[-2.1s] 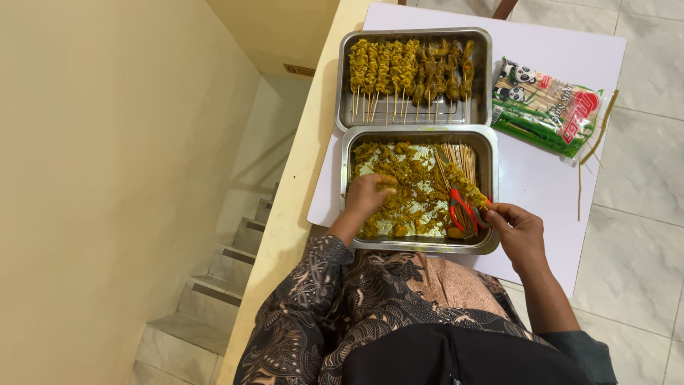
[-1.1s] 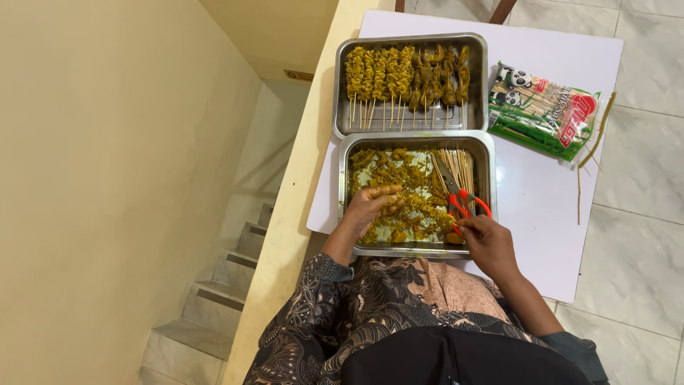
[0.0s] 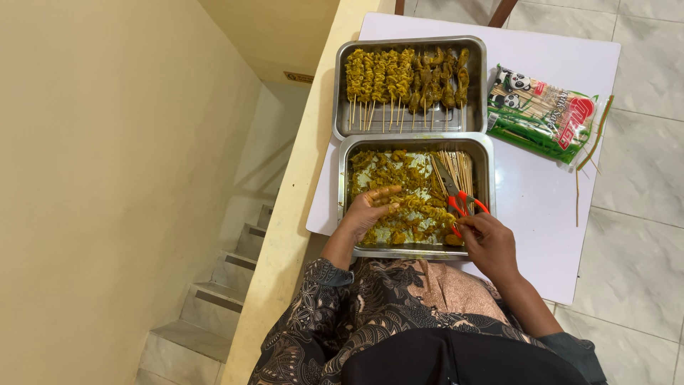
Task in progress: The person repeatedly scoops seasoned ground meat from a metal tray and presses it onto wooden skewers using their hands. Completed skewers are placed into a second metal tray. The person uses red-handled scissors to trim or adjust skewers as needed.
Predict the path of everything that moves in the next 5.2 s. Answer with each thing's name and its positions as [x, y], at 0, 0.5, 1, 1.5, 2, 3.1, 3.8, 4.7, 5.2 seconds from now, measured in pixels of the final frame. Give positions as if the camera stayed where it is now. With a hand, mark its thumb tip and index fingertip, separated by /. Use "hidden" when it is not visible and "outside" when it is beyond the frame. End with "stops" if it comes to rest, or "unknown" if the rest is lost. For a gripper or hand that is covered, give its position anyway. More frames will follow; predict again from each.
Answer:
wooden skewer loaded with yellow meat: [429, 211] [427, 211] [428, 210] [428, 210] [427, 211] [421, 209] [416, 190] [407, 186] [410, 185]
left hand: [397, 207]/[398, 190] [393, 203]/[392, 193] [393, 203]/[391, 195] [396, 205]/[394, 197] [389, 204]/[392, 197] [391, 194]/[390, 186] [390, 175]/[392, 167] [393, 170]/[395, 163] [402, 173]/[406, 169]
right hand: [461, 225]/[459, 220] [462, 227]/[459, 221] [462, 225]/[460, 220] [463, 225]/[462, 221] [463, 223]/[460, 218] [449, 223]/[445, 220] [440, 215]/[434, 207] [428, 209]/[425, 201] [427, 211]/[423, 206]

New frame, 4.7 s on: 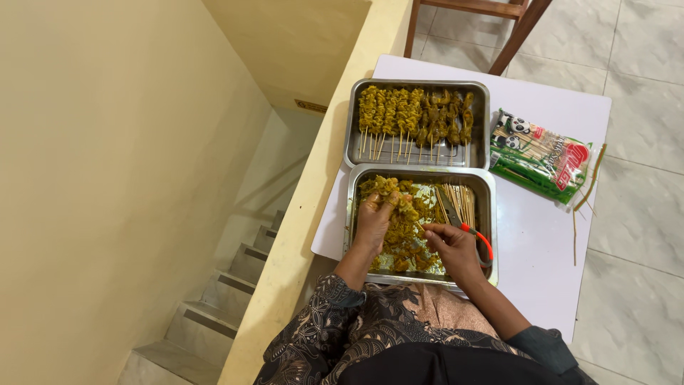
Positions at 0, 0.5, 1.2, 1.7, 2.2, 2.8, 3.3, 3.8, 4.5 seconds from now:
wooden skewer loaded with yellow meat: [408, 212] [411, 211] [413, 211] [414, 202] [457, 214] [461, 218] stops
left hand: [396, 196]/[398, 189] [405, 200]/[409, 195] [402, 194]/[402, 190] [392, 167]/[399, 165] [373, 219]/[374, 217] [388, 226]/[389, 216] [386, 212]/[389, 206] [382, 216]/[389, 205] [377, 227]/[382, 220]
right hand: [427, 236]/[424, 228] [427, 237]/[423, 232] [432, 239]/[428, 235] [439, 233]/[434, 232] [479, 252]/[475, 246] [480, 254]/[477, 249] stops

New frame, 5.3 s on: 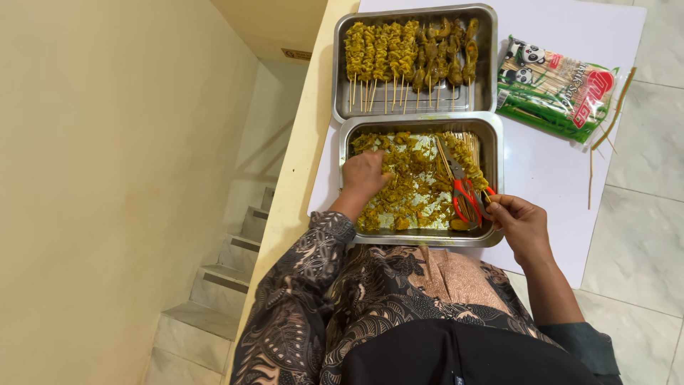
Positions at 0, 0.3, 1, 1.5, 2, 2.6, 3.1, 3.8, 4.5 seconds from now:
wooden skewer loaded with yellow meat: [471, 167] [478, 167] [483, 164] [491, 166] [491, 166] [462, 157] [434, 122] [460, 132] [460, 132]
left hand: [389, 175]/[381, 161] [381, 166]/[383, 159] [392, 168]/[396, 157] [416, 205]/[415, 202] [417, 209]/[421, 215] [397, 179]/[403, 171] [402, 193]/[405, 182] [400, 184]/[399, 171] [388, 186]/[392, 164]
right hand: [492, 205]/[488, 201] [496, 206]/[491, 200] [500, 206]/[496, 201] [507, 209]/[503, 203] [508, 209]/[504, 203] [505, 166]/[501, 165] [472, 109]/[461, 104] [473, 121]/[472, 120] [480, 163]/[482, 163]

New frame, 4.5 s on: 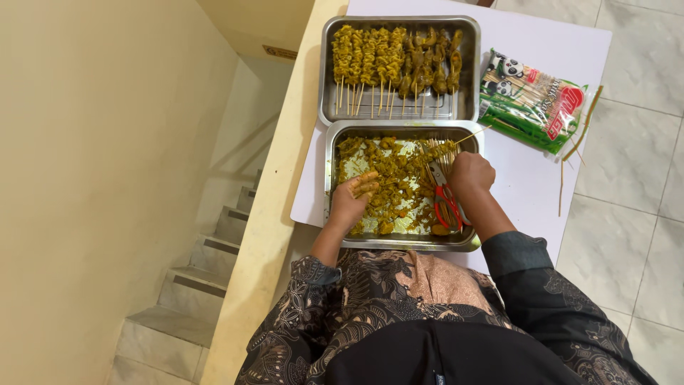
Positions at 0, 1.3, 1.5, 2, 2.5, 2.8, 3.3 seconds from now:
bare wooden skewer: hidden [495, 167] [497, 171] [490, 198] [469, 194] [441, 189] [432, 189]
left hand: [370, 195]/[374, 173] [385, 178]/[390, 162] [384, 180]/[388, 163] [381, 182]/[377, 173] [391, 171]/[386, 170] [390, 177]/[388, 171] [390, 182]/[389, 175]
right hand: [459, 174]/[461, 175] [501, 161]/[502, 163] [511, 161]/[508, 163] [504, 184]/[510, 169] [479, 196]/[480, 189] [455, 205]/[454, 195] [459, 203]/[452, 195]

